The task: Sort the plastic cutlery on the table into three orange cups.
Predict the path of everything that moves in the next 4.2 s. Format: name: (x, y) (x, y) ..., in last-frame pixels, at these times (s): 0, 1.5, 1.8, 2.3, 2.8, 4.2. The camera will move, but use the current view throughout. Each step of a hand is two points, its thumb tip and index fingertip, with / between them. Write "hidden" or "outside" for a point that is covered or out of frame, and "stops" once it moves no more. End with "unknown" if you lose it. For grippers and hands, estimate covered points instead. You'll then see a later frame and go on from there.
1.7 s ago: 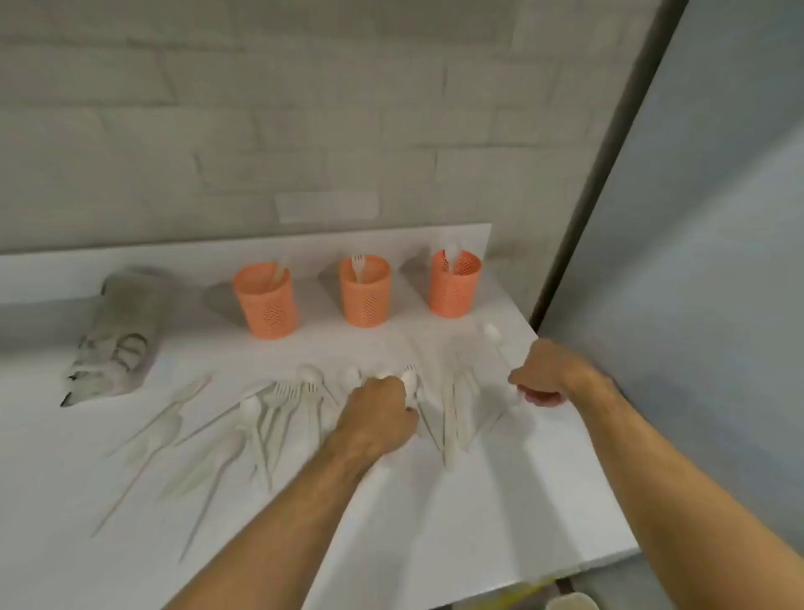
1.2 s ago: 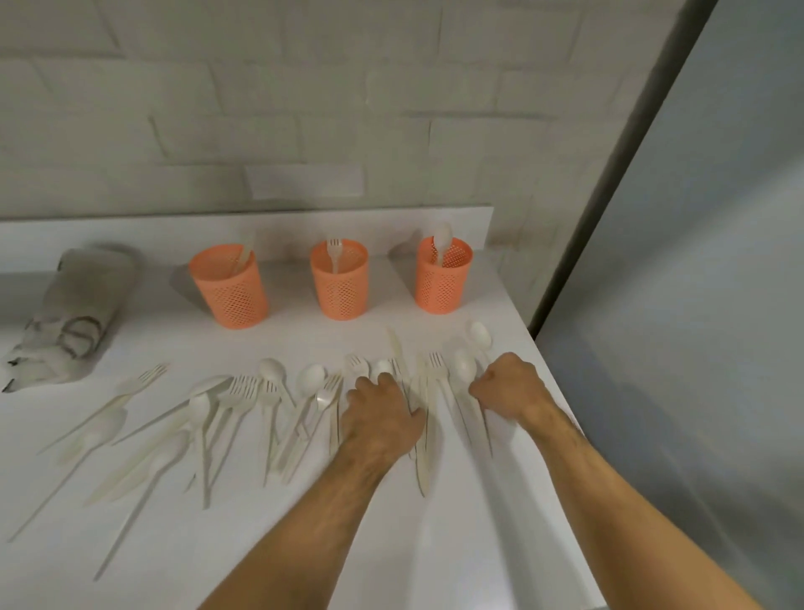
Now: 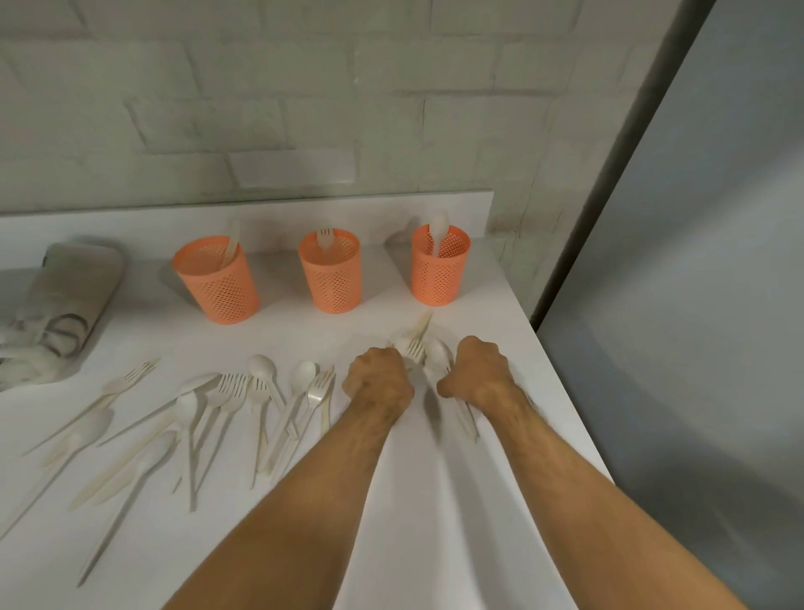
bunch of white plastic cutlery: (410, 350) (420, 335) (396, 295) (408, 318) (398, 322) (140, 319)
small bunch of white plastic cutlery: (446, 375) (496, 312) (509, 318) (470, 305) hidden hidden
left hand: (387, 388)/(385, 376) (399, 359)/(398, 358) (408, 312)/(411, 306) (434, 319)/(452, 335) (430, 323)/(447, 319) (155, 325)/(184, 308)
right hand: (439, 392)/(457, 371) (477, 316)/(492, 346) (481, 309)/(486, 328) (455, 292)/(442, 321) (388, 287)/(371, 320) (143, 318)/(145, 324)

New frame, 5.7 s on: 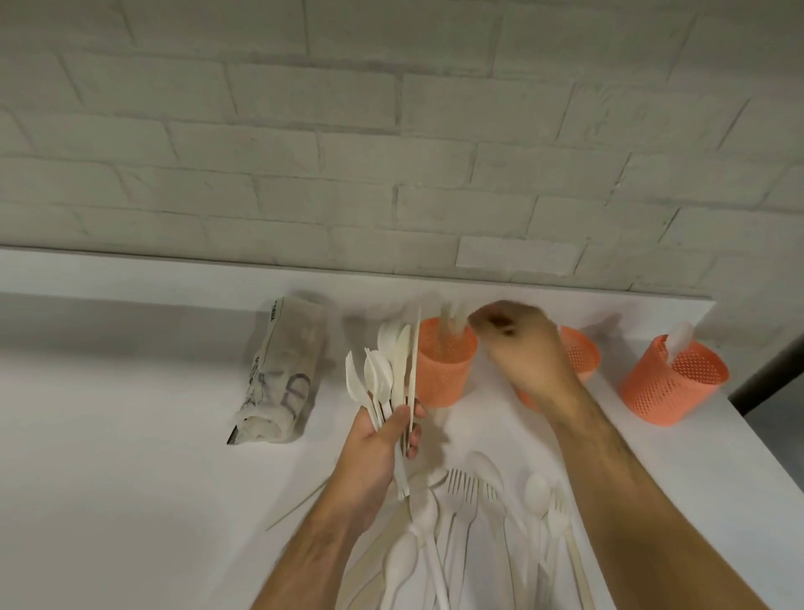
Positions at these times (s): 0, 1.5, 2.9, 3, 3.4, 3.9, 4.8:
bunch of white plastic cutlery: (389, 384) (359, 378) (486, 383) (501, 383) (532, 376) (526, 374) (555, 364)
pair of white plastic knives: hidden (481, 278) (443, 325) stops
bunch of white plastic forks: hidden hidden hidden hidden (551, 382) (625, 316) (553, 343)
left hand: (404, 407)/(423, 409) (377, 391)/(389, 386) (480, 363)/(523, 408) (506, 379)/(546, 418) (554, 385)/(581, 388) (548, 389)/(555, 411) (567, 382)/(585, 406)
right hand: (474, 318)/(469, 318) (468, 268)/(469, 273) (505, 400)/(516, 414) (515, 399)/(530, 415) (558, 410)/(559, 420) (619, 316)/(615, 326) (584, 392)/(582, 391)

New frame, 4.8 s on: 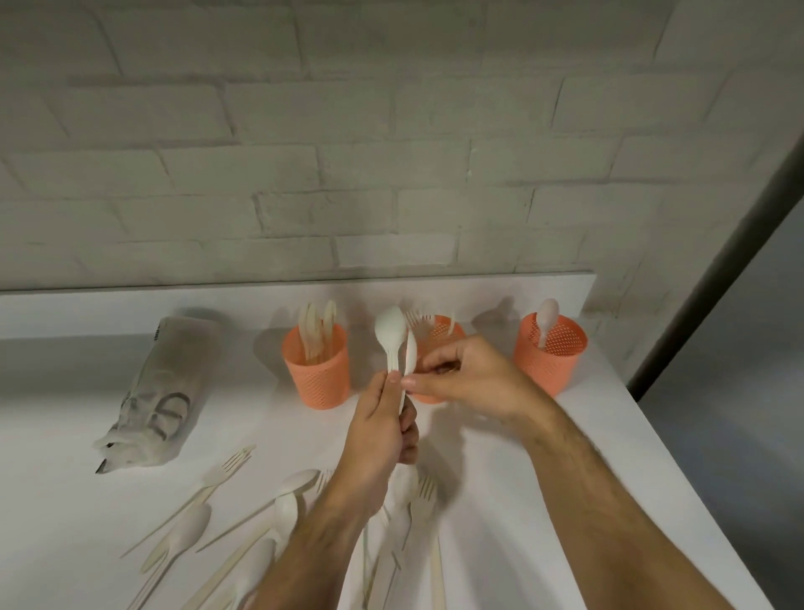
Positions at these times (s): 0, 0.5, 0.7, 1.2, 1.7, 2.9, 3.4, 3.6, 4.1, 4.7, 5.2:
bunch of white plastic cutlery: (394, 355) (491, 356) (517, 350) (584, 297) (543, 322) stops
bunch of mixed white plastic cutlery: (220, 535) (220, 535) (220, 535) (220, 535) (220, 535) (224, 566) (261, 493) (270, 484) (285, 491) (237, 437) (232, 431)
bunch of white plastic forks and spoons: (400, 528) (400, 528) (400, 528) (400, 528) (400, 528) (327, 542) (322, 507) (327, 492) (332, 487) (342, 450) (367, 445)
left hand: (396, 372)/(412, 393) (488, 382)/(514, 386) (506, 382)/(531, 389) (509, 459)/(504, 412) (514, 463)/(499, 422) outside/(196, 511) (267, 546)/(235, 502) (260, 538)/(241, 499) (254, 527)/(248, 518) (244, 455)/(233, 461) (249, 436)/(235, 438)
right hand: (403, 380)/(406, 379) (492, 372)/(496, 372) (504, 371)/(514, 379) (582, 298)/(586, 293) (570, 313)/(579, 304) (307, 561)/(369, 555) (280, 553)/(358, 525) (302, 535)/(367, 509) (343, 522)/(352, 513) (343, 482)/(359, 476) (326, 452)/(343, 467)

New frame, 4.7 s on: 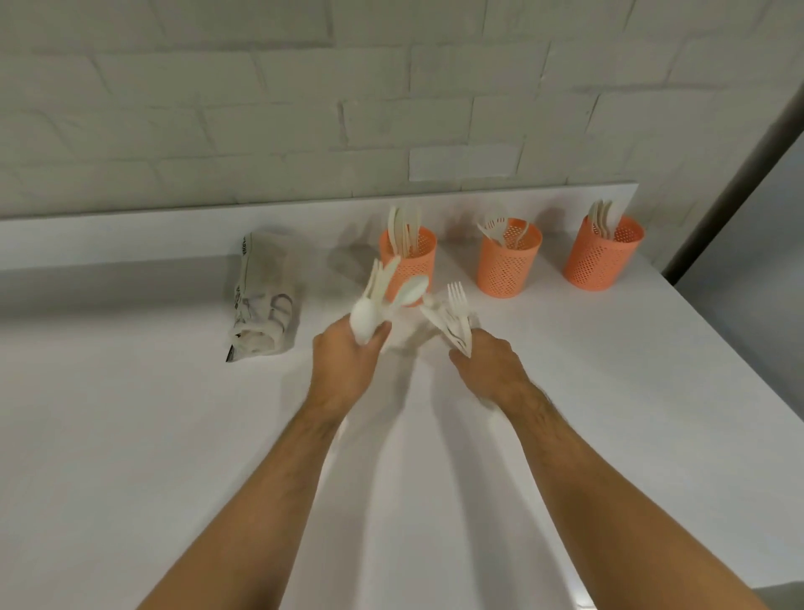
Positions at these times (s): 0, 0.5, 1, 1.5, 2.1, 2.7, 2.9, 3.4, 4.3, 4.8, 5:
bunch of mixed white plastic cutlery: (379, 306) (383, 296) (380, 299) (388, 311) (388, 315) (416, 328) (430, 325) (476, 313) (469, 321) (389, 316) (365, 311)
bunch of white plastic forks and spoons: (454, 323) (488, 313) (488, 308) (476, 316) (470, 318) (473, 313) (474, 310) hidden hidden hidden hidden
white plastic knife: hidden hidden hidden hidden hidden (481, 303) (485, 295) (503, 295) (501, 300) (424, 297) (419, 223)
left hand: (387, 320)/(375, 326) (394, 301)/(388, 300) (393, 305)/(388, 313) (417, 314)/(411, 316) (418, 315)/(411, 301) (447, 318)/(461, 315) (459, 314)/(470, 299) (500, 300)/(517, 316) (500, 316)/(499, 309) (425, 318)/(411, 289) (401, 315)/(394, 296)
right hand: (455, 349)/(463, 347) (447, 320)/(461, 332) (448, 313)/(460, 323) (438, 320)/(446, 322) (436, 323)/(452, 321) (449, 290)/(434, 301) (452, 288)/(441, 297) (465, 294)/(470, 334) (505, 306)/(497, 307) (417, 300)/(421, 296) (415, 226)/(419, 229)

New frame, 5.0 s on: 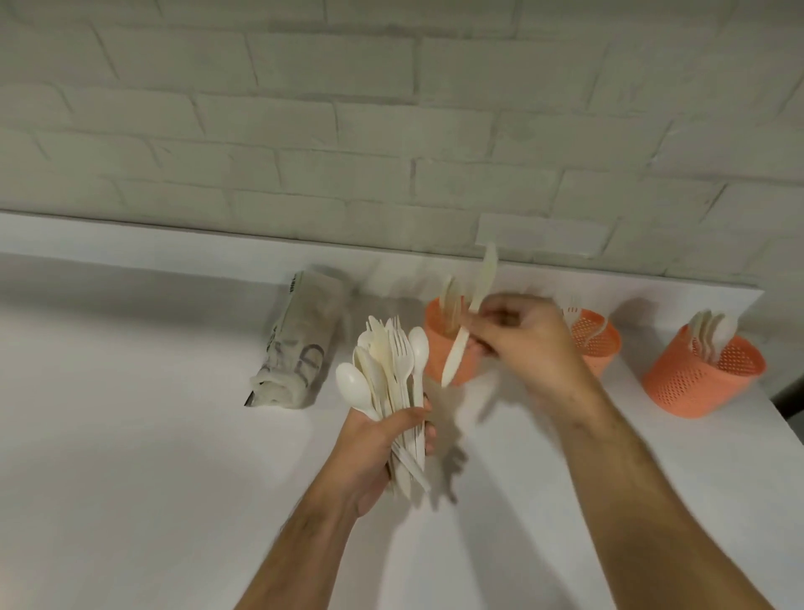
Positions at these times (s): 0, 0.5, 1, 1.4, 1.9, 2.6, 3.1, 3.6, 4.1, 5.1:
bunch of mixed white plastic cutlery: (389, 396) (381, 388) (405, 388) (414, 397) (398, 398) (373, 409) (358, 492) (352, 500) (355, 479) (367, 415)
white plastic knife: (470, 314) (448, 305) hidden hidden hidden hidden hidden hidden hidden hidden
white plastic knife: hidden hidden hidden (429, 392) (479, 335) (454, 306) hidden hidden hidden hidden
white plastic knife: hidden hidden hidden hidden outside outside outside outside outside (466, 292)
left hand: (428, 416)/(425, 390) (416, 417)/(414, 408) (433, 441)/(455, 394) (420, 448)/(458, 384) (429, 407)/(431, 394) (405, 433)/(395, 425) (388, 517)/(380, 511) (383, 511)/(384, 504) (387, 493)/(391, 471) (390, 426)/(398, 423)
right hand: (464, 316)/(468, 322) (467, 293)/(461, 286) (399, 414)/(416, 407) (429, 421)/(430, 426) (475, 339)/(476, 339) (483, 357)/(478, 357) outside/(454, 603) (457, 602)/(458, 582) (471, 595)/(464, 566) (469, 289)/(480, 279)

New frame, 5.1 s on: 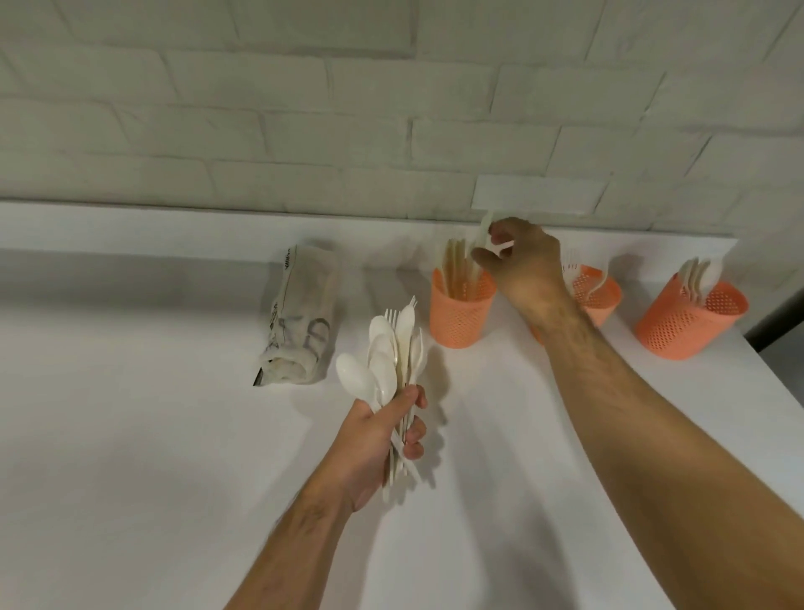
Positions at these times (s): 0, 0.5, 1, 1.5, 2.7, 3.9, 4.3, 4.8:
bunch of mixed white plastic cutlery: (392, 380) (407, 360) (408, 365) (401, 361) (515, 348) (564, 373) (551, 374) (533, 363)
white plastic knife: (480, 252) (470, 266) hidden hidden hidden hidden hidden hidden
white plastic knife: hidden (423, 351) (480, 300) (477, 250) (511, 262) stops
white plastic fork: hidden hidden hidden hidden (667, 227) (667, 269) hidden hidden
pair of white plastic forks: hidden hidden hidden hidden hidden (592, 299) (582, 299) (589, 277)
left hand: (417, 388)/(424, 385) (436, 381)/(448, 377) (437, 377)/(443, 380) (427, 369)/(438, 350) (542, 366)/(549, 378) (608, 409)/(602, 395) (596, 408)/(592, 394) (566, 369)/(555, 368)
right hand: (480, 249)/(488, 240) (421, 370)/(424, 372) (483, 289)/(482, 293) (479, 245)/(481, 243) (645, 234)/(661, 226) (581, 310)/(576, 302) (575, 301)/(563, 302) (582, 282)/(582, 295)

